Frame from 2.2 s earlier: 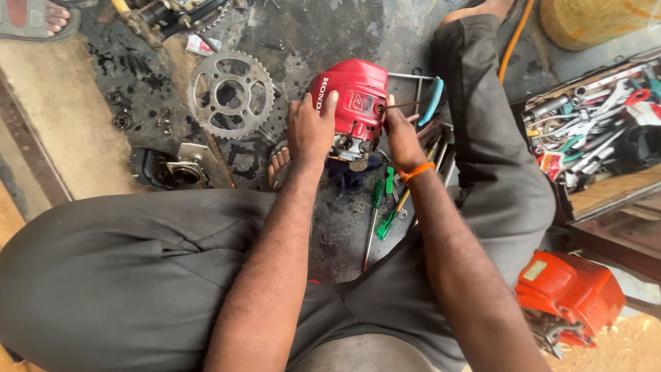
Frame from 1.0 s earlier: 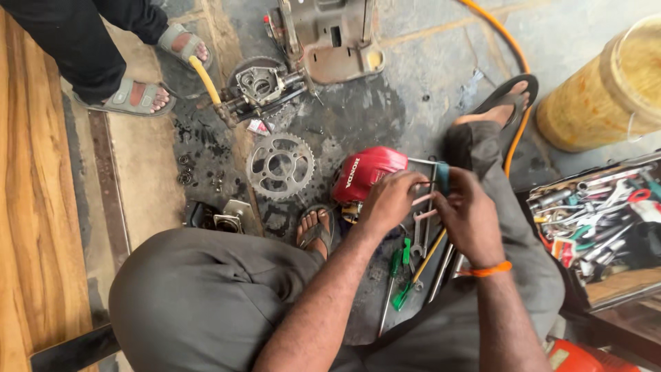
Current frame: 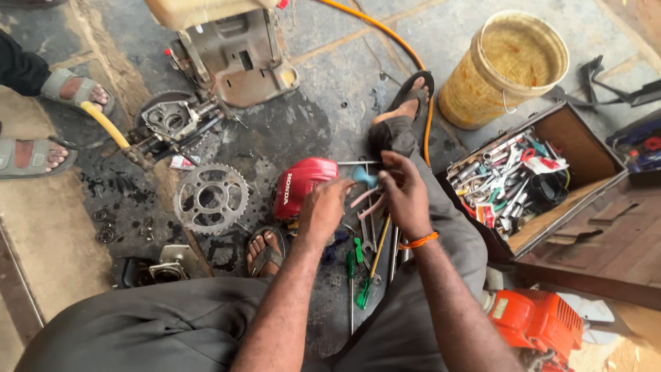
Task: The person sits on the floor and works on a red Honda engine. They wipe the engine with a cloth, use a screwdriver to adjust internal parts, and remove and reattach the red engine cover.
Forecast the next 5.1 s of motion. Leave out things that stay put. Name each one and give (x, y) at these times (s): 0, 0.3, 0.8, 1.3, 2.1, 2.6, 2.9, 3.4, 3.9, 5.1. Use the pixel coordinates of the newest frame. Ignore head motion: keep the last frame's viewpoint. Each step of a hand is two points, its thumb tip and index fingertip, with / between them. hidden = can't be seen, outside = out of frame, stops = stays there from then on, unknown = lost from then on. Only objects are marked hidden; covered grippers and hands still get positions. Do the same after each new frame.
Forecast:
red Honda engine cover: (304, 184) (299, 185) (313, 186) (312, 188) (320, 183) (349, 161) (365, 163) (363, 168) (339, 179) (369, 179)
small metal engine: (295, 219) (304, 220) (320, 222) (320, 220) (308, 214) (308, 214) (308, 214) (305, 202) (312, 206) (311, 195)
blue T-handle hex key: (362, 178) (368, 180) (366, 174) (366, 203) (358, 217) (353, 226) stops
left hand: (345, 189)/(352, 182) (358, 194)/(340, 178) (293, 184)/(278, 178) (298, 183)/(276, 182) (307, 176)/(284, 171) (321, 155)/(308, 139) (283, 169)/(279, 160) (283, 202)/(283, 195) (293, 206)/(291, 194) (290, 218)/(284, 201)
right hand: (383, 175)/(384, 158) (365, 197)/(367, 188) (352, 184)/(345, 171) (360, 220)/(359, 224) (343, 189)/(347, 181) (348, 203)/(390, 147) (372, 193)/(404, 156) (369, 196)/(398, 161) (341, 203)/(368, 169) (368, 211)/(396, 164)

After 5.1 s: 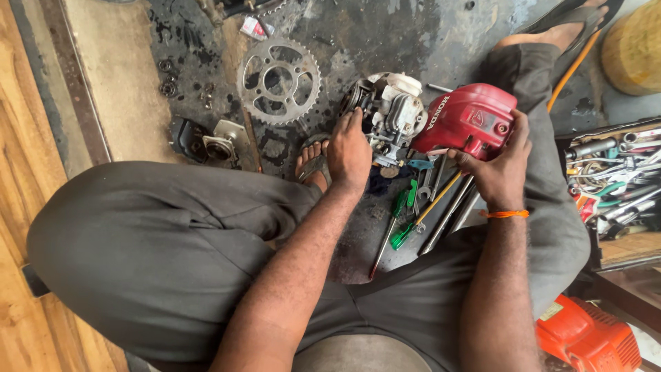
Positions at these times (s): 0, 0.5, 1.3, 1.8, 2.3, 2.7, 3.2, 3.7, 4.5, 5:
red Honda engine cover: (469, 120) (468, 123) (466, 126) (466, 127) (468, 126) (465, 126) (459, 141) (431, 180) (423, 191) (423, 191)
left hand: (354, 134)/(354, 111) (352, 124)/(351, 118) (369, 134)/(368, 125) (365, 139)/(357, 136) (365, 138)/(359, 141) (354, 133)/(353, 133) (336, 148)/(340, 151) (352, 169)/(359, 171) (360, 156)/(363, 161) (362, 144)/(361, 144)
right hand: (449, 158)/(515, 112) (450, 155)/(515, 110) (454, 156)/(517, 116) (450, 157)/(515, 118) (449, 155)/(517, 116) (450, 155)/(517, 116) (446, 159)/(500, 149) (430, 200)/(472, 182) (365, 169)/(358, 174) (360, 173)/(354, 178)

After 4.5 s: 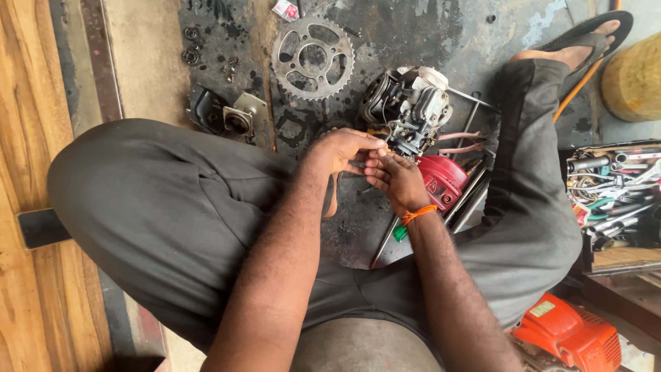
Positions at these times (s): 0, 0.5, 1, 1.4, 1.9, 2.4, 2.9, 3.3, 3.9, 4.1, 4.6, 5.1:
red Honda engine cover: (441, 181) (441, 181) (441, 181) (441, 181) (441, 181) (441, 181) (421, 178) (418, 176) (420, 177) (421, 175) (435, 187) (435, 190)
left hand: (380, 142)/(381, 148) (382, 131)/(381, 132) (382, 123)/(381, 119) (384, 123)/(382, 121) (384, 123)/(385, 117) (386, 125)/(387, 120) (374, 132)/(369, 134) (376, 128)/(376, 127) (377, 131)/(363, 123) (369, 112)/(356, 112) (427, 170)/(401, 171) (432, 175)/(399, 178)
right hand: (384, 155)/(376, 159) (378, 159)/(371, 163) (360, 156)/(351, 157) (383, 159)/(375, 161) (389, 157)/(381, 160) (390, 160)/(386, 163) (414, 210)/(448, 158) (410, 207)/(451, 154) (418, 203)/(454, 173) (417, 202)/(455, 168) (457, 164)/(450, 186) (452, 171)/(448, 187)

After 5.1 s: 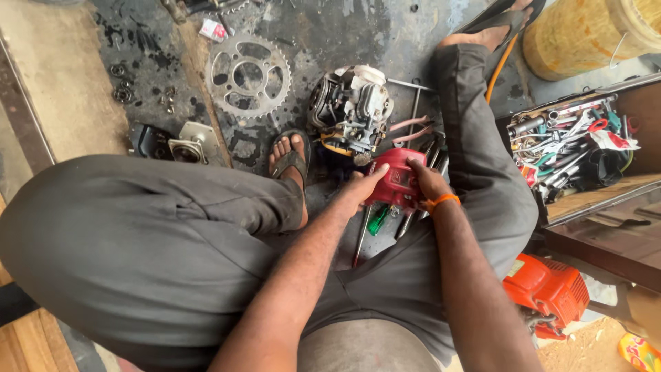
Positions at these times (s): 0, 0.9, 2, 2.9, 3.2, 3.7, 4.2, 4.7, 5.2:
red Honda engine cover: (397, 178) (393, 78) (373, 89) (369, 89) (366, 89) (380, 78) (371, 84) (374, 89) (366, 95)
left hand: (390, 164)/(362, 173) (374, 78)/(347, 72) (348, 83)/(334, 83) (340, 82)/(330, 81) (338, 82)/(330, 81) (347, 70)/(337, 69) (337, 78)/(331, 81) (346, 85)/(330, 77) (337, 91)/(324, 81)
right hand: (409, 156)/(409, 173) (434, 65)/(422, 62) (406, 73)/(391, 83) (389, 80)/(402, 84) (385, 77)/(401, 78) (399, 68)/(410, 70) (382, 76)/(402, 74) (393, 82)/(402, 83) (378, 98)/(400, 91)

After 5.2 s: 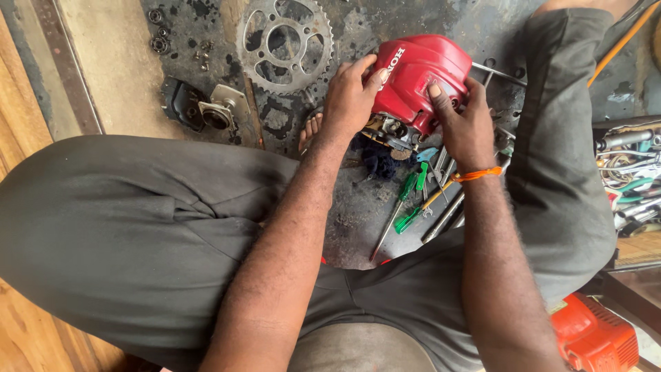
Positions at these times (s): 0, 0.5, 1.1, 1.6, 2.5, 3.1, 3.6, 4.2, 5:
red Honda engine cover: (419, 82) (414, 80) (414, 79) (413, 76) (413, 76) (413, 76) (413, 76) (411, 70) (385, 67)
small metal engine: (393, 130) (393, 130) (393, 130) (381, 129) (368, 121) (371, 119) (382, 118) (385, 119) (402, 115)
left hand: (384, 72)/(372, 56) (378, 73)/(361, 66) (369, 77)/(357, 78) (342, 80)/(341, 85) (348, 67)/(357, 88) (344, 70)/(357, 88) (346, 72)/(347, 82) (473, 94)/(406, 27) (406, 81)/(358, 8)
right hand: (433, 90)/(463, 80) (426, 87)/(464, 79) (429, 92)/(460, 81) (609, 7)/outside outside outside outside (444, 84)/(429, 83) (415, 80)/(412, 76)

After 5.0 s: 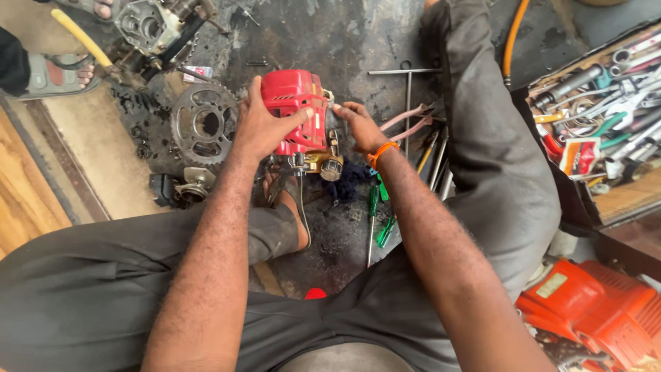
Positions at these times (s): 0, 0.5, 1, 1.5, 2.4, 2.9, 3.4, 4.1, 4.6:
red Honda engine cover: (293, 110) (295, 111) (321, 118) (330, 112) (314, 105) stops
small metal engine: (318, 145) (320, 146) (334, 151) (329, 156) (310, 153) (296, 156) (296, 156) (315, 153) (314, 155)
left hand: (309, 116)/(252, 75) (316, 118)/(255, 76) (316, 42)/(254, 12) (328, 52)/(310, 56) (278, 121)/(262, 116) (248, 151)/(276, 152) (243, 143)/(276, 156) (310, 161)/(309, 161) (259, 126)/(259, 123)
right hand: (334, 107)/(340, 103) (335, 105)/(329, 111) (343, 105)/(330, 112) (358, 87)/(335, 92) (330, 108)/(350, 67) (293, 18)/outside (236, 51)/(255, 5) (360, 58)/(367, 55) (343, 103)/(346, 99)

